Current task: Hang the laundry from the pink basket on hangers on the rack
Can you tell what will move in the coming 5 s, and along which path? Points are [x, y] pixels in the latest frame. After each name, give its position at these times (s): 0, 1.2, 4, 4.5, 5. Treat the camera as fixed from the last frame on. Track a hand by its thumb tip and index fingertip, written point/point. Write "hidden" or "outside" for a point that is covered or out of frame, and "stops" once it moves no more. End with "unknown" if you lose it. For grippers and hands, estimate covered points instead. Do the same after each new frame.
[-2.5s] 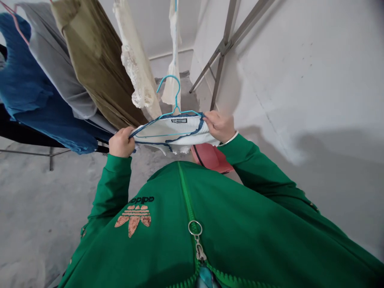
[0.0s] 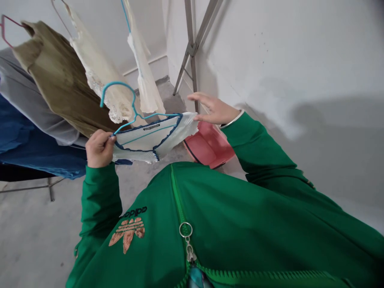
white top with blue trim: [153, 141] [200, 45] [169, 43] stops
turquoise hanger: [138, 120] outside outside stops
cream lace top: [102, 72] [102, 72] [102, 72] [111, 93] [76, 35]
beige hanger: [62, 16] [62, 16] [62, 16] outside outside
olive garment: [60, 80] [60, 80] [60, 80] [84, 101] [51, 39]
dark pink hanger: [7, 28] [7, 28] [7, 28] [12, 16] outside
pink hanger: outside outside outside [12, 19] outside
blue garment: [27, 140] [27, 140] [27, 140] [97, 126] [59, 82]
pink hanger: outside outside outside [16, 25] outside
black top with white lace: outside outside [13, 127] [91, 117] hidden
pink hanger: hidden outside outside [17, 20] outside
plain black garment: [21, 172] [21, 172] [40, 145] [101, 131] [89, 123]
purple hanger: hidden hidden outside [8, 10] [15, 29]
left hand: [116, 135]/[116, 141] [157, 152]/[159, 151] outside [54, 43]/[3, 6] [91, 110]/[67, 74]
right hand: [190, 120]/[186, 108] outside/[230, 11] unknown

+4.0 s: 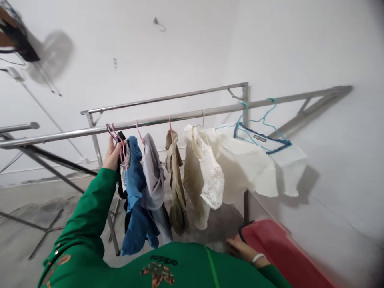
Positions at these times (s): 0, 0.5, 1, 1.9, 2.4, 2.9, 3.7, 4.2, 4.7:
white top with blue trim: [282, 160] [282, 160] [282, 160] [291, 190] outside [307, 269] [307, 269] [307, 269] hidden
turquoise hanger: [263, 126] [263, 126] [263, 126] [297, 132] [292, 136] [298, 135] stops
plain cream top: [243, 164] [243, 164] [243, 164] [243, 164] [243, 164] [243, 164] [275, 234] [276, 245] [277, 253]
cream lace top: [204, 172] [209, 173] [275, 160] [275, 160] [275, 160] [275, 160] [275, 160] [275, 160] [248, 164]
beige hanger: [202, 122] [197, 118] [207, 124] [207, 124] [207, 124] [207, 124] [207, 124] [207, 124] [209, 130]
olive garment: [176, 184] [199, 179] [237, 151] stops
dark pink hanger: [171, 130] [182, 127] [185, 121] stops
pink hanger: [140, 134] [180, 126] [186, 122] stops
blue garment: [136, 196] [197, 200] [271, 188] stops
pink hanger: [120, 142] [176, 127] [211, 131] stops
black top with white lace: [124, 172] [177, 183] hidden hidden hidden [184, 162] [184, 162] hidden hidden
pink hanger: [115, 138] [173, 124] [191, 121] stops
plain black garment: [122, 190] [177, 197] [179, 190] [184, 171] stops
purple hanger: [110, 134] [171, 120] [189, 133] stops
left hand: [121, 143]/[114, 134] [185, 136]/[172, 119] [229, 195]/[237, 170] [311, 158]/[295, 159] [286, 149]/[278, 157] [250, 157]/[237, 141] [275, 221]/[269, 223] [213, 161]/[205, 144] [209, 164]/[202, 167]

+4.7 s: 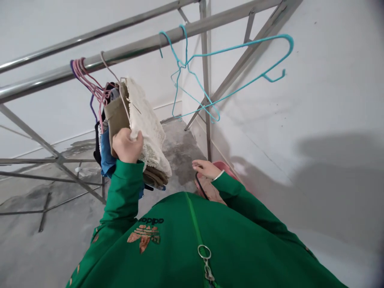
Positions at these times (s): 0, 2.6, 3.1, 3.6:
cream lace top: [146, 132] hidden hidden [218, 190]
beige hanger: [122, 92] [208, 73] stops
olive garment: [116, 120] [116, 120] [149, 124] [167, 117]
dark pink hanger: [99, 84] [99, 84] [119, 78] [154, 65]
grey garment: hidden [114, 140] [121, 143] [154, 144]
pink hanger: [94, 86] hidden [86, 81] [129, 73]

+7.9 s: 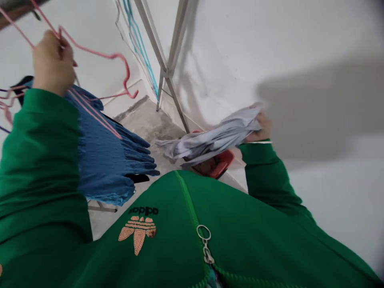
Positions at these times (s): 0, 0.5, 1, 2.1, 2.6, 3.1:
grey garment: [219, 138] [205, 146] [192, 154] [186, 150] stops
blue garment: [105, 152] [105, 152] [105, 152] [115, 143] [167, 146] [207, 147]
pink hanger: hidden hidden outside outside [76, 125] [56, 120]

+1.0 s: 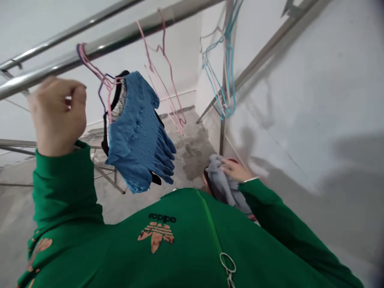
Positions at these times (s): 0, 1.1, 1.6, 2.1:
grey garment: [225, 182] [222, 175] stops
blue garment: [139, 132] [159, 139] [203, 161] [248, 184]
pink hanger: [108, 88] [108, 88] [143, 115] [132, 107]
left hand: [92, 96]/[97, 91] [173, 173]/[171, 176] [136, 170]/[144, 166] [132, 157]/[131, 147]
right hand: [214, 167]/[211, 163] [159, 165]/[155, 157] unknown

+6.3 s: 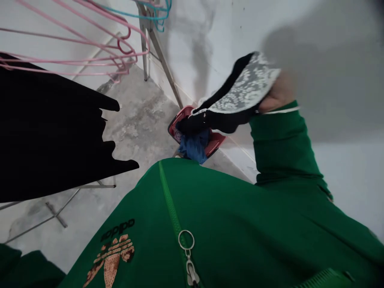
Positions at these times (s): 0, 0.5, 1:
black top with white lace: [234, 96] [203, 115] [175, 132]
plain black garment: [54, 132] [54, 132] outside

